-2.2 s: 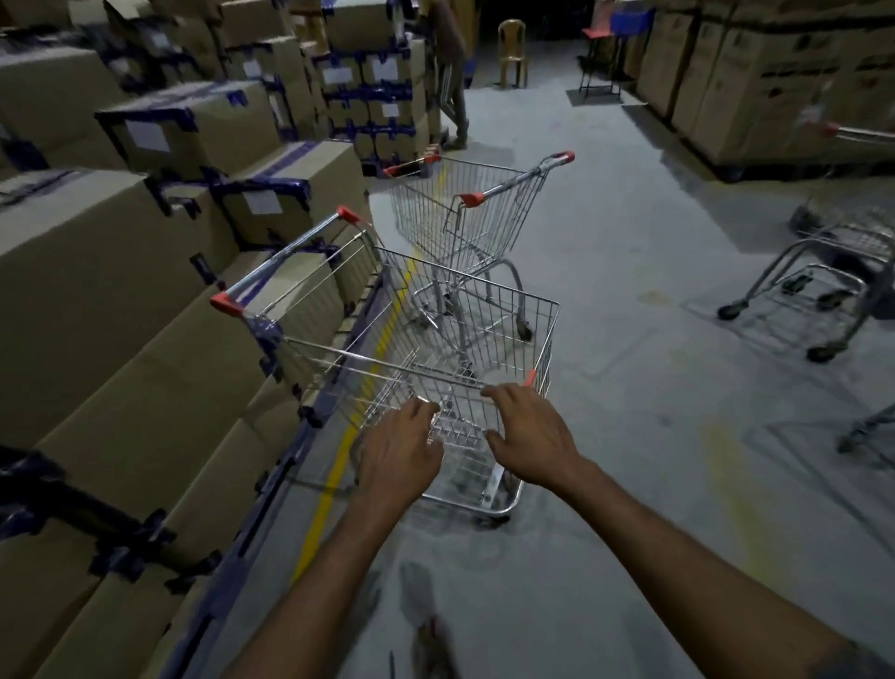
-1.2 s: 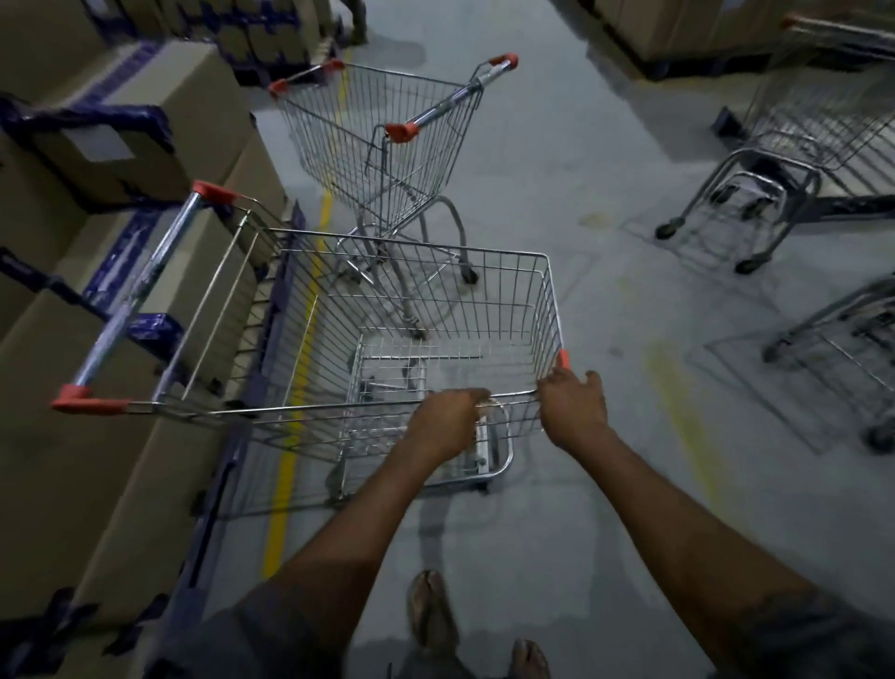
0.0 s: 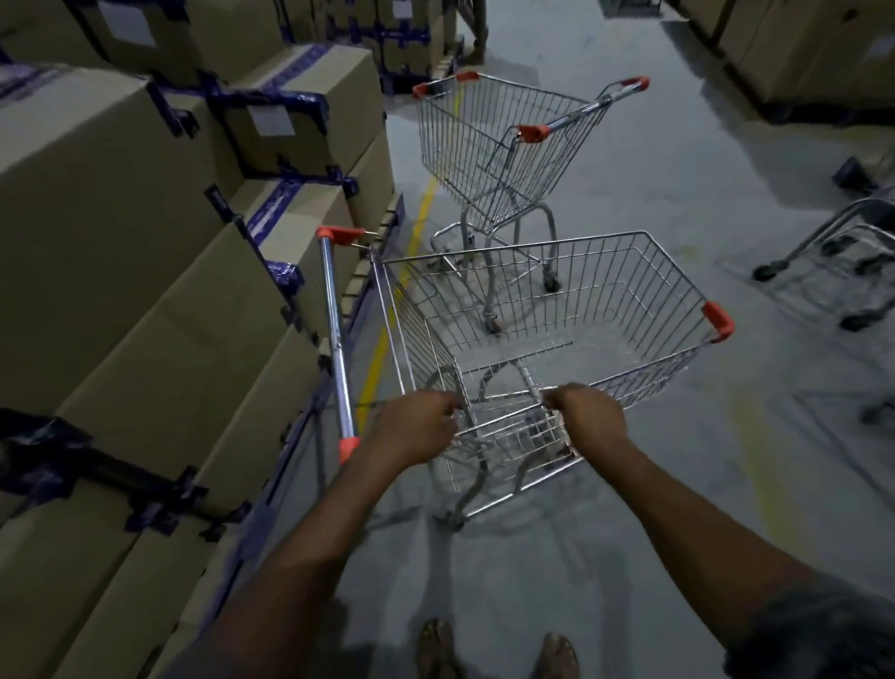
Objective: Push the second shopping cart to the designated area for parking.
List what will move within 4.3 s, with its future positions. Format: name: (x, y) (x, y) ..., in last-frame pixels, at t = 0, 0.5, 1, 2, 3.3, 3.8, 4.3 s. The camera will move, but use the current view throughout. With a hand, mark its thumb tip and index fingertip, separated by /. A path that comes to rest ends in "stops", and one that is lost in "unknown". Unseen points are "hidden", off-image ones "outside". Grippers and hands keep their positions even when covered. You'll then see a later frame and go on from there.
wire shopping cart with one red corner bumper: (517, 343) (556, 360) (590, 362) (750, 476) outside hidden hidden
left hand: (457, 418)/(465, 404) (486, 404)/(483, 397) (520, 437)/(504, 404) (709, 604)/(684, 569) outside outside outside
right hand: (562, 409)/(553, 402) (484, 407)/(500, 386) (557, 456)/(587, 451) (825, 624)/(826, 597) outside outside unknown

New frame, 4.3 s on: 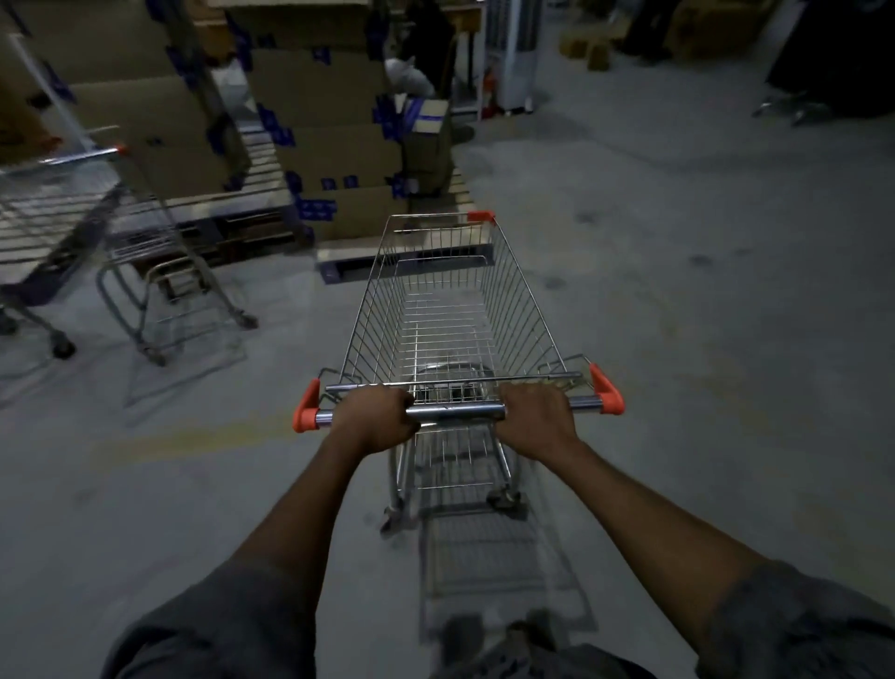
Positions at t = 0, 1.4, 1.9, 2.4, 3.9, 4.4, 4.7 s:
wire shopping cart with one red corner bumper: (450, 343) (777, 326) (866, 299) outside outside outside outside
left hand: (420, 420)/(404, 414) (682, 367)/(665, 355) (756, 349)/(736, 341) (819, 313)/(806, 301) outside outside outside
right hand: (504, 422)/(508, 412) (755, 425)/(774, 419) (846, 377)/(859, 391) outside outside outside outside

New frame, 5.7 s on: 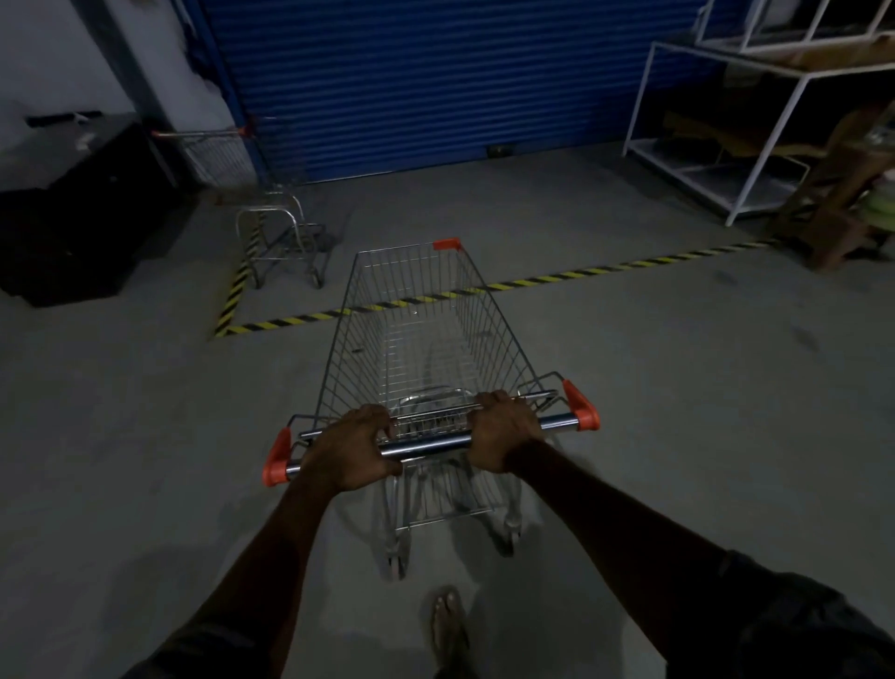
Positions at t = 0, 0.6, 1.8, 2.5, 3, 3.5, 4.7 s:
wire shopping cart with one red corner bumper: (428, 374) (412, 281) (390, 183) (373, 154) (359, 141) (340, 128) (328, 121)
left hand: (401, 466)/(393, 433) (393, 315)/(389, 279) (385, 186)/(380, 188) (363, 156)/(358, 158) (349, 138)/(344, 140) (330, 127)/(327, 126) (310, 130)/(307, 118)
right hand: (456, 446)/(473, 418) (445, 302)/(450, 295) (423, 185)/(424, 186) (400, 160)/(398, 154) (379, 135)/(379, 135) (361, 124)/(363, 123) (337, 129)/(333, 107)

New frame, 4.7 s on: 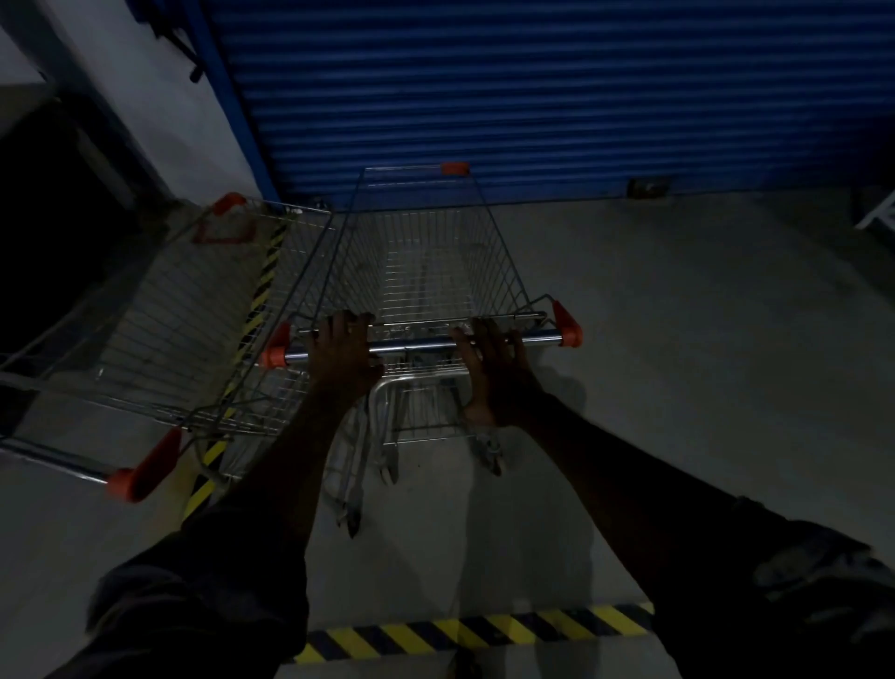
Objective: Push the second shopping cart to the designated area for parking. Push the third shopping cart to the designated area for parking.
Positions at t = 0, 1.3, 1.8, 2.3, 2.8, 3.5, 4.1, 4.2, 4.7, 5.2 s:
wire shopping cart with one red corner bumper: (420, 294) (434, 379) (434, 379) (434, 379) (434, 379) hidden hidden hidden hidden hidden
left hand: (376, 383)/(366, 334) outside/(665, 659) outside unknown
right hand: (463, 408)/(460, 325) outside/(827, 645) outside unknown

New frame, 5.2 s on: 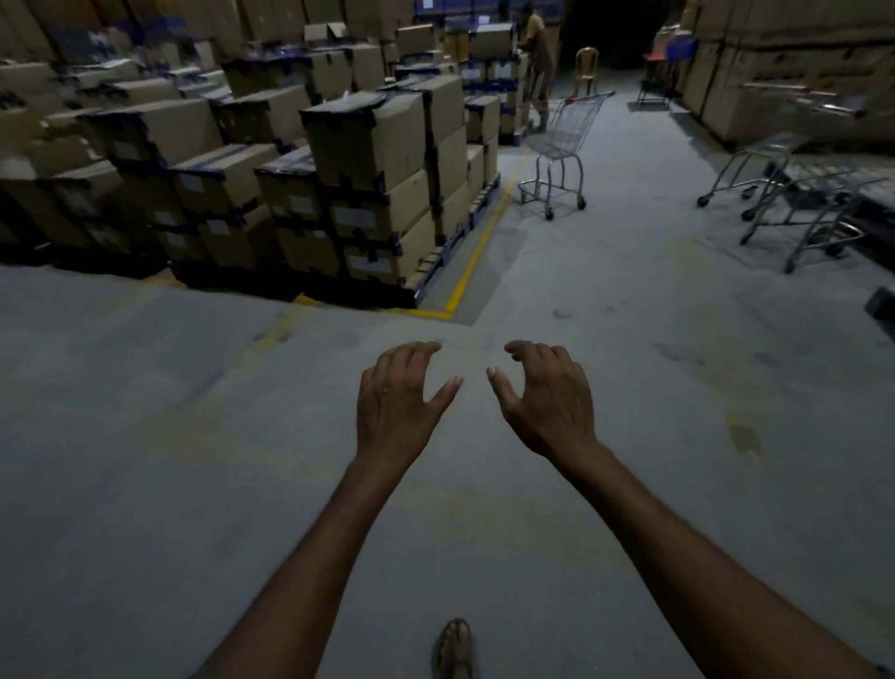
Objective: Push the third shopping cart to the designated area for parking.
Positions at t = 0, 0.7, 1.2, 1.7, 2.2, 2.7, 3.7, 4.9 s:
left hand: (454, 380)/(434, 348) (492, 227)/(488, 222) (532, 175)/(524, 177) (528, 153)/(523, 149) (544, 134)/(541, 127) (572, 114)/(568, 111) (581, 98)/(578, 96) (595, 81)/(593, 79)
right hand: (496, 371)/(512, 352) (514, 224)/(523, 228) (547, 175)/(550, 184) (539, 156)/(543, 155) (555, 130)/(560, 130) (582, 112)/(584, 112) (588, 95)/(591, 90) (599, 83)/(599, 79)

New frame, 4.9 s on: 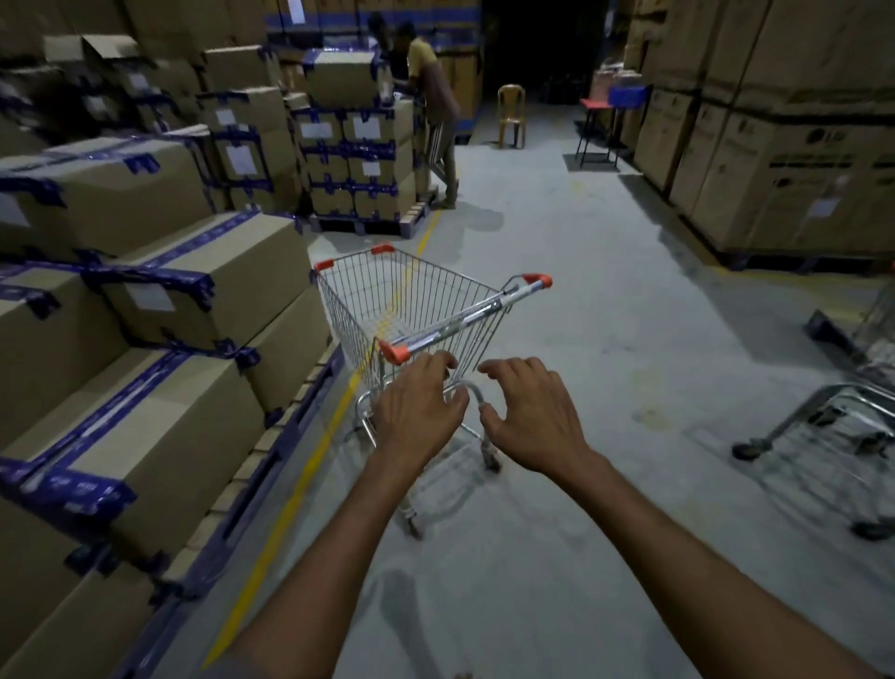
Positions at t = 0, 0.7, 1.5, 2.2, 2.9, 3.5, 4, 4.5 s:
wire shopping cart with two red corner bumpers: (417, 343) (409, 343) (415, 369) (416, 426) (392, 529) outside outside outside
left hand: (465, 382)/(454, 360) (485, 338)/(460, 306) (521, 365)/(497, 358) (598, 441)/(573, 460) (671, 557)/(614, 545) outside outside outside
right hand: (485, 399)/(485, 364) (505, 328)/(492, 291) (537, 353)/(532, 344) (599, 414)/(587, 406) (674, 514)/(629, 498) outside outside outside

